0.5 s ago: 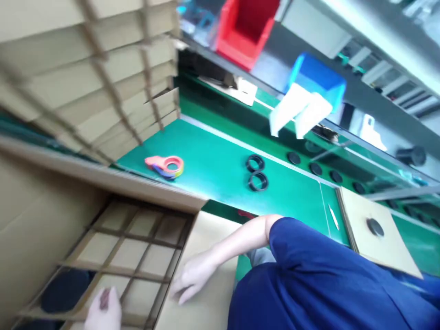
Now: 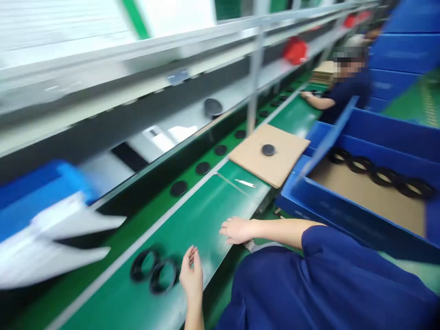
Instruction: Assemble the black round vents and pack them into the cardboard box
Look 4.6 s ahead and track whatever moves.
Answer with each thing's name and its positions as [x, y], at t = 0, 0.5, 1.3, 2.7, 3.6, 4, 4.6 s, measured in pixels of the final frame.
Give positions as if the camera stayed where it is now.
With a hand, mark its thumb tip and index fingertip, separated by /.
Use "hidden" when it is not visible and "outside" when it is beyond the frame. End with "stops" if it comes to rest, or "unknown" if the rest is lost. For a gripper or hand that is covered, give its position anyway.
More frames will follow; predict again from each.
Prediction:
bunch of black vent rings: [378, 174] [378, 174] [376, 169] [217, 199] [194, 220] stops
black round vent cover: [268, 149] [268, 149] [268, 149] [268, 149] [242, 157] [231, 160] [195, 221]
left hand: [196, 253]/[194, 248] [307, 175]/[307, 173] [297, 212]/[314, 211] [237, 237]/[243, 231] [214, 236]/[215, 238] [214, 200]/[210, 199] [171, 228]/[180, 211]
right hand: [227, 247]/[224, 237] [399, 203]/[390, 190] [388, 179]/[408, 174] [215, 204]/[214, 200] unknown

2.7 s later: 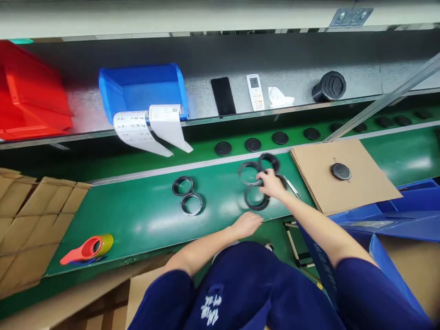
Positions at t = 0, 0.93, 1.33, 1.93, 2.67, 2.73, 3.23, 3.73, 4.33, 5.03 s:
bunch of black vent rings: [261, 182] [229, 185] stops
black round vent cover: [340, 171] [301, 157] [286, 152] [232, 187] [231, 192] [231, 192] [233, 197] [236, 171] [242, 169] [242, 169]
black round vent cover: [223, 148] [223, 148] [223, 148] [223, 148] [223, 148] [223, 148] [223, 148] [223, 148] [210, 158] [224, 187]
left hand: [261, 226]/[267, 224] [239, 209]/[238, 210] [257, 180]/[251, 176] [217, 181]/[229, 172] [211, 187]/[230, 181] [211, 187]/[229, 182] [221, 187]/[236, 185] [250, 212]/[249, 203] [222, 189]/[224, 188] [209, 179]/[220, 171]

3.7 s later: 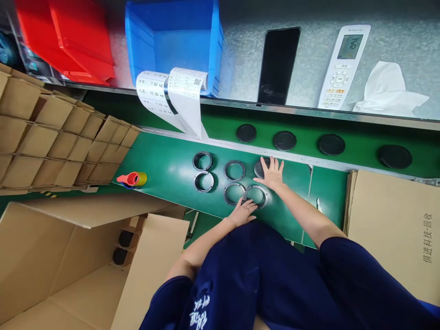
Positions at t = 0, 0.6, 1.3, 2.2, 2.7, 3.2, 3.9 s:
black round vent cover: [246, 133] [242, 130] [237, 190] [241, 216] [254, 202] [261, 201] [257, 201]
black round vent cover: [284, 140] [284, 140] [284, 140] [284, 140] [284, 140] [284, 140] [244, 151]
left hand: [255, 218]/[260, 208] [236, 185]/[239, 184] [223, 175]/[239, 171] [225, 192]/[243, 193] [226, 203]/[237, 205] [222, 210]/[229, 213] [217, 186]/[222, 183]
right hand: [253, 176]/[261, 157] [247, 131]/[251, 135] [250, 181]/[243, 175] [248, 211]/[240, 196] [244, 208]/[251, 185] [248, 202]/[250, 187] [248, 154]/[255, 162]

